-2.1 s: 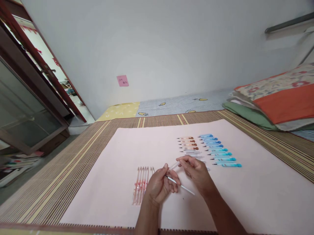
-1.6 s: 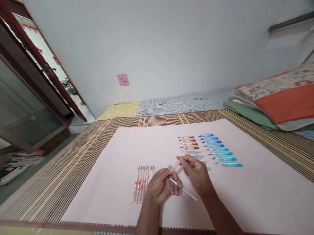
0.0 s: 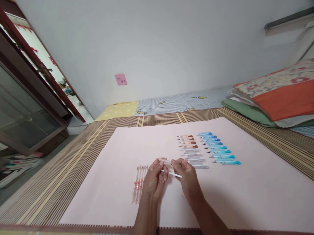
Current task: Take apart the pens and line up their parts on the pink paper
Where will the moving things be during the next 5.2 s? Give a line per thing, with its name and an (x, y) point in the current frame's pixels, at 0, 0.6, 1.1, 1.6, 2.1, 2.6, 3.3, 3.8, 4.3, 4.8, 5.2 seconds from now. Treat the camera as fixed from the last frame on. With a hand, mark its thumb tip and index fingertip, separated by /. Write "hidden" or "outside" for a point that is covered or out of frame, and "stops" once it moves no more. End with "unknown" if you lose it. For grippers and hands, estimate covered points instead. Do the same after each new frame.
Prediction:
white pen refill: (171, 174) (172, 174) (172, 172) (173, 172) (168, 171) (164, 173) (165, 174) (164, 173) (165, 171) (168, 172) (165, 170)
translucent pink pen barrel: (177, 164) (181, 163) (181, 163) (180, 164) (175, 167) (173, 169) (174, 171) (174, 171) (173, 168) (174, 165) hidden
clear pen grip section: (165, 161) (166, 161) (166, 162) (165, 164) (164, 162) (157, 162) (158, 162) (158, 162) (159, 162) (163, 163) (161, 161)
left hand: (164, 161)/(165, 161) (165, 161)/(166, 164) (166, 162)/(165, 161) (166, 161)/(165, 160) (161, 159)/(163, 164) (154, 160)/(157, 162) (156, 159)/(158, 163) (157, 158)/(158, 162) (158, 158)/(160, 161) (162, 160)/(164, 163) (158, 158)/(159, 161)
right hand: (171, 159)/(177, 170) (173, 160)/(170, 162) (172, 161)/(170, 163) (170, 162)/(169, 165) (168, 163)/(167, 163) (163, 168)/(162, 168) (163, 168)/(161, 169) (163, 168)/(160, 168) (168, 165)/(169, 173) (167, 162)/(170, 167) (166, 158)/(165, 162)

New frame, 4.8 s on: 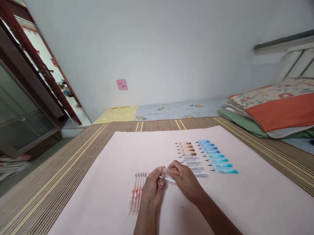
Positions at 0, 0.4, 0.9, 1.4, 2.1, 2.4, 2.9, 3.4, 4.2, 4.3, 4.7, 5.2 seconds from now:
white pen refill: (168, 180) (164, 177) (162, 174) (162, 175) (163, 174) (163, 174) (162, 173) (162, 174) (164, 145) stops
translucent pink pen barrel: (174, 172) hidden hidden hidden hidden hidden hidden hidden hidden hidden (167, 147) (167, 146)
clear pen grip section: (164, 170) (161, 169) (165, 143) stops
left hand: (162, 167)/(163, 170) (159, 165)/(159, 168) (155, 166)/(156, 166) (155, 166)/(158, 166) (155, 167)/(158, 166) (155, 167)/(158, 166) (154, 167)/(157, 166) (157, 167)/(157, 166) (153, 166)/(155, 165) stops
right hand: (167, 169)/(170, 174) (165, 165)/(165, 169) (170, 143)/(170, 144) (169, 145)/(169, 144) (169, 145)/(167, 145) (169, 143)/(167, 141) (175, 137)/(175, 140) (169, 175)/(167, 179) (168, 144)/(167, 146) (168, 144)/(167, 146) (168, 144)/(168, 145) (169, 143)/(168, 143)

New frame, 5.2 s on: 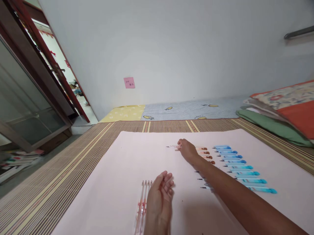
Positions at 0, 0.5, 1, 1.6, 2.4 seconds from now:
right hand: (180, 146)/(178, 146) (181, 153)/(179, 152) (183, 150)/(180, 152) (179, 149)/(178, 151) (177, 148)/(176, 150)

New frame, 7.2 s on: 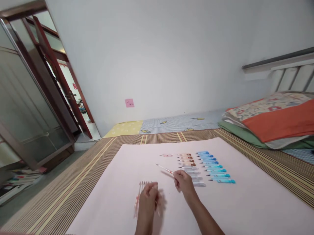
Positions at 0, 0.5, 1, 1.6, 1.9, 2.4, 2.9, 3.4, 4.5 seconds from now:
translucent pink pen barrel: (170, 172) (169, 167) (172, 167) (172, 166) (171, 166) (171, 166) (172, 166) (172, 166) (174, 166)
clear pen grip section: (160, 166) (158, 167) (160, 167) (161, 169) (159, 169) (159, 169) (160, 169) (160, 169) (154, 172)
left hand: (158, 189)/(158, 192) (155, 165)/(154, 165) (158, 167)/(157, 166) (160, 167)/(161, 169) (154, 164)/(159, 173) (155, 164)/(161, 171) (156, 164)/(161, 169) (159, 165)/(160, 168) (154, 165)/(157, 174)
right hand: (174, 174)/(175, 178) (169, 166)/(172, 170) (166, 165)/(165, 167) (167, 164)/(166, 167) (165, 165)/(164, 167) (166, 165)/(165, 167) (166, 165)/(165, 167) (165, 165)/(165, 168) (170, 163)/(167, 165)

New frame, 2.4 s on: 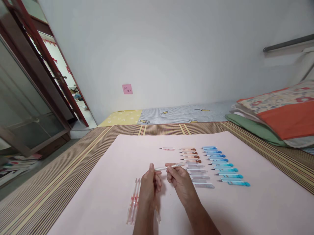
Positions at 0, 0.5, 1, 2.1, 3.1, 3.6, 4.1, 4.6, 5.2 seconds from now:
translucent pink pen barrel: (174, 166) (175, 166) (175, 166) (178, 167) (162, 178) (166, 192) (170, 194) (169, 193) (169, 191)
white pen refill: hidden hidden hidden (161, 169) (152, 161) (163, 164) (174, 164) (180, 162) (180, 162)
clear pen grip section: (158, 169) (159, 169) (160, 169) (152, 171) (145, 167) (155, 169) (160, 168) stops
left hand: (154, 163)/(160, 171) (155, 163)/(161, 168) (158, 165)/(159, 167) (152, 164)/(155, 173) (144, 164)/(147, 167) (155, 165)/(156, 171) (162, 168)/(161, 166) (161, 168)/(160, 166) (164, 168)/(162, 164)
right hand: (168, 165)/(166, 166) (168, 165)/(166, 166) (167, 165)/(165, 167) (174, 163)/(169, 164) (155, 177)/(156, 178) (165, 166)/(164, 166) (176, 159)/(175, 160) (183, 158)/(184, 157) (183, 159)/(184, 158)

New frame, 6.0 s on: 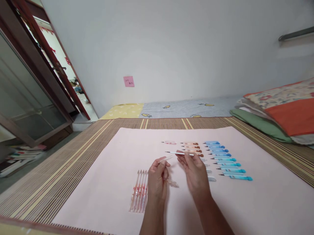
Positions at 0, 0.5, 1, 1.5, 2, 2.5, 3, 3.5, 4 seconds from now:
translucent pink pen barrel: (172, 183) (167, 182) (163, 180) (158, 179) (159, 179) (164, 181) (165, 180) (168, 181) (170, 182)
white pen refill: (179, 153) (170, 156) (161, 160) (164, 160) (163, 159) (164, 158) (175, 155) (164, 160) (166, 167)
clear pen grip section: (166, 159) (155, 158) (151, 157) (148, 158) (147, 159) (150, 159) (153, 157) (157, 157) (162, 159)
left hand: (166, 159)/(166, 158) (160, 156)/(160, 158) (155, 155)/(153, 158) (149, 155)/(149, 162) (150, 156)/(151, 161) (152, 157)/(153, 161) (152, 157)/(153, 158) (155, 158)/(156, 157) (159, 160)/(160, 161)
right hand: (185, 151)/(184, 153) (176, 154)/(172, 157) (169, 158)/(165, 162) (170, 157)/(166, 162) (170, 158)/(165, 162) (172, 156)/(168, 160) (180, 151)/(178, 156) (167, 160)/(168, 163) (167, 162)/(166, 159)

